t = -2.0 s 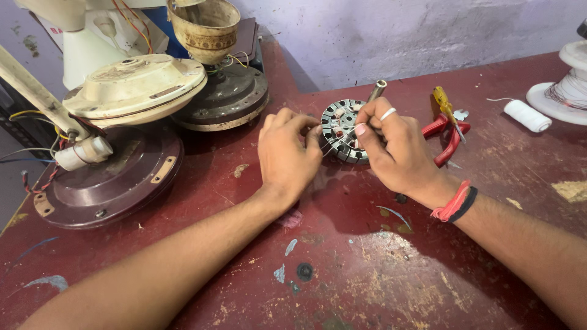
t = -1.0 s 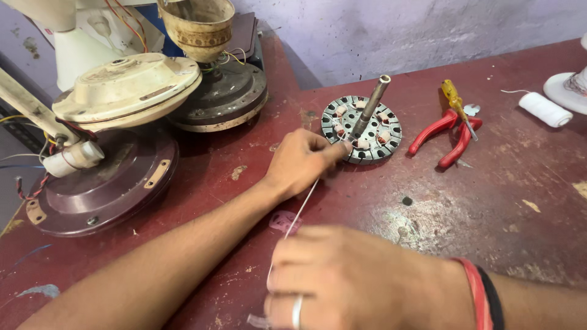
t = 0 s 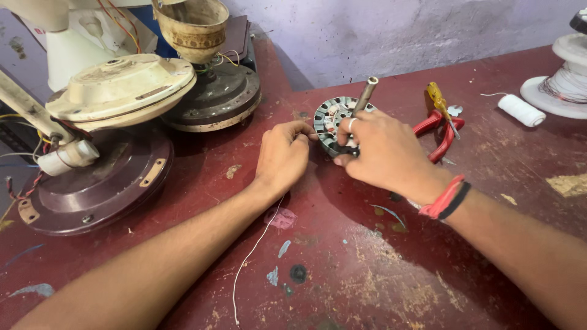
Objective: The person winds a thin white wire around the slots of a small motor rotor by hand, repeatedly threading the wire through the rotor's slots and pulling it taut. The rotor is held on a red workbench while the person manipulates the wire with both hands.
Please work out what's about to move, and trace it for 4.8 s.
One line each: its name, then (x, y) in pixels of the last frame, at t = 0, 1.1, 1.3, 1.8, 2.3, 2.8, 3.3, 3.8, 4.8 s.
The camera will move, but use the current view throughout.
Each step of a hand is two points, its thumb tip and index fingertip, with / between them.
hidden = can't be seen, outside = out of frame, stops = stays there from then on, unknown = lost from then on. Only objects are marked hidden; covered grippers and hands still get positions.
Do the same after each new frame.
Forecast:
left hand: (300, 136)/(314, 136) (320, 159)/(333, 162) (322, 158)/(333, 162) (324, 158)/(333, 162) (317, 156)/(328, 160) (317, 163)/(327, 165) (319, 166)/(327, 168) (326, 167)/(333, 168) (332, 167)/(336, 170)
right hand: (339, 161)/(348, 144) (353, 150)/(369, 145) (352, 150)/(365, 142) (350, 150)/(346, 139) (352, 149)/(353, 137) (347, 148)/(352, 141) (346, 147)/(350, 140) (349, 146)/(353, 141) (354, 147)/(353, 140)

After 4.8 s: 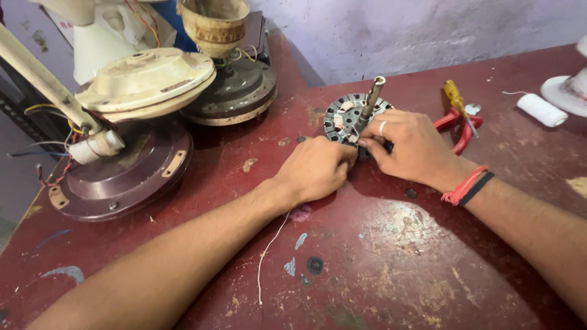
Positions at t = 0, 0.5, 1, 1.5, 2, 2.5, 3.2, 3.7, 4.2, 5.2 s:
length of thin white wire: (283, 225) (295, 211) (422, 113) (423, 110) (357, 174) (348, 177) (355, 173) (345, 158) (335, 189) (331, 185)
left hand: (344, 164)/(349, 166) (322, 142)/(344, 134) (357, 182)/(349, 177) (342, 148)/(339, 148) (353, 136)/(346, 132) (350, 130)/(347, 133) (330, 118)/(327, 131) (329, 124)/(337, 144) (321, 127)/(326, 142) (336, 135)/(338, 154)
right hand: (367, 144)/(367, 137) (345, 184)/(347, 179) (503, 28)/(488, 50) (479, 45)/(459, 72) (366, 128)/(366, 139) (356, 151)/(363, 152) (382, 108)/(379, 103) (364, 139)/(358, 130) (358, 149)/(351, 138) (360, 134)/(357, 129)

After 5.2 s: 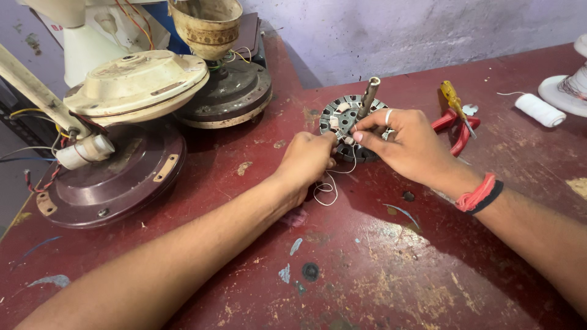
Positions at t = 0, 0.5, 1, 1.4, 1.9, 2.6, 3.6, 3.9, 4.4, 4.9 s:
length of thin white wire: (328, 187) (331, 187) (331, 186) (332, 185) (336, 183) (355, 156) (327, 149) (352, 149) (344, 190) (334, 222)
left hand: (333, 137)/(335, 156) (339, 147)/(342, 157) (348, 145)/(343, 161) (348, 145)/(336, 166) (341, 148)/(343, 165) (353, 153)/(360, 139) (336, 140)/(330, 138) (342, 136)/(336, 137) (329, 132)/(332, 144) (346, 164)/(343, 171)
right hand: (357, 136)/(354, 131) (367, 140)/(356, 135) (363, 138)/(352, 124) (364, 138)/(349, 126) (370, 131)/(368, 128) (367, 148)/(365, 154) (367, 145)/(353, 130) (361, 155)/(348, 145) (326, 310)/(345, 300) outside

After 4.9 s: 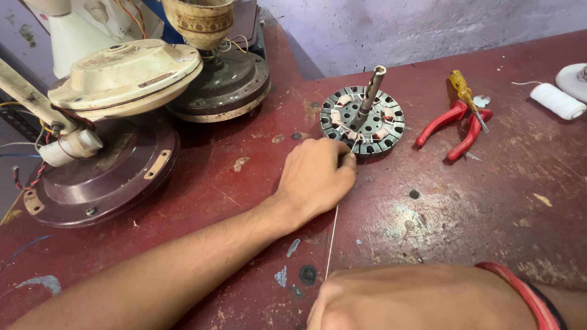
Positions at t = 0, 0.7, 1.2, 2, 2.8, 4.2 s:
length of thin white wire: (335, 220) (325, 237) (301, 237) (305, 222) (303, 223) (426, 119)
left hand: (348, 159)/(345, 166) (333, 163)/(336, 165) (331, 166)/(324, 162) (323, 150)/(338, 152) (328, 149)/(342, 151) (369, 185)/(353, 181)
right hand: outside (365, 140)/(359, 131) (362, 138)/(360, 132) (366, 137)/(363, 129) (355, 137)/(358, 129) (504, 33)/(485, 52)

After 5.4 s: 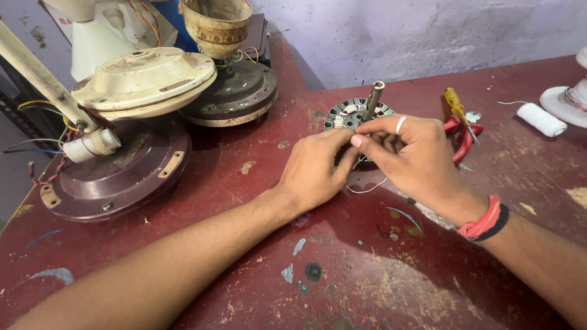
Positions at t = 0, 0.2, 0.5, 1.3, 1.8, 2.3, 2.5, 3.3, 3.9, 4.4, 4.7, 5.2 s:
left hand: (358, 147)/(357, 139) (358, 147)/(351, 151) (354, 138)/(345, 145) (333, 139)/(320, 161) (330, 132)/(316, 165) (328, 127)/(320, 160) (327, 127)/(320, 160) (333, 139)/(333, 160) (342, 149)/(338, 167) (343, 152)/(342, 168) (343, 145)/(346, 156) (347, 145)/(350, 151)
right hand: (360, 140)/(360, 130) (369, 132)/(369, 125) (395, 105)/(394, 107) (399, 105)/(398, 106) (398, 105)/(397, 107) (393, 109)/(392, 112) (392, 108)/(391, 111) (378, 128)/(376, 123) (363, 138)/(360, 129) (364, 136)/(368, 134) (364, 141)/(364, 146) (358, 152)/(358, 152)

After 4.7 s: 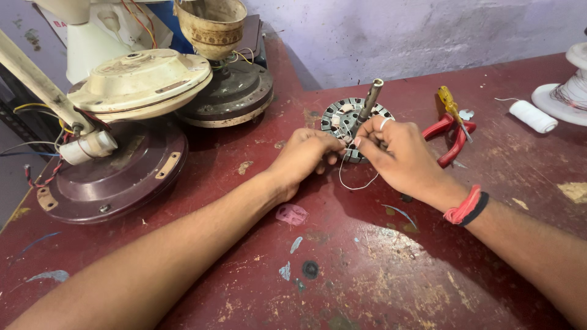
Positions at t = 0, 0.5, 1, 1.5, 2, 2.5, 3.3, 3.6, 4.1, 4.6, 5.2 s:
length of thin white wire: (353, 189) (352, 188) (353, 188) (353, 187) (355, 187) (348, 179) (329, 196) (324, 206) (305, 226) (299, 233) (300, 227)
left hand: (339, 144)/(342, 155) (343, 144)/(346, 150) (350, 156)/(354, 137) (347, 151)/(345, 146) (343, 151)/(340, 154) (333, 135)/(332, 145) (345, 158)/(333, 153) (346, 163)/(333, 148) (344, 155)/(339, 154) (326, 160)/(335, 158) (331, 160)/(340, 158)
right hand: (360, 140)/(360, 145) (355, 151)/(355, 151) (357, 147)/(355, 151) (355, 149)/(354, 149) (370, 136)/(372, 135) (345, 172)/(341, 166) (311, 275)/(312, 266) (312, 312)/(309, 309) (332, 277)/(319, 276) (358, 160)/(355, 140) (358, 148)/(361, 140)

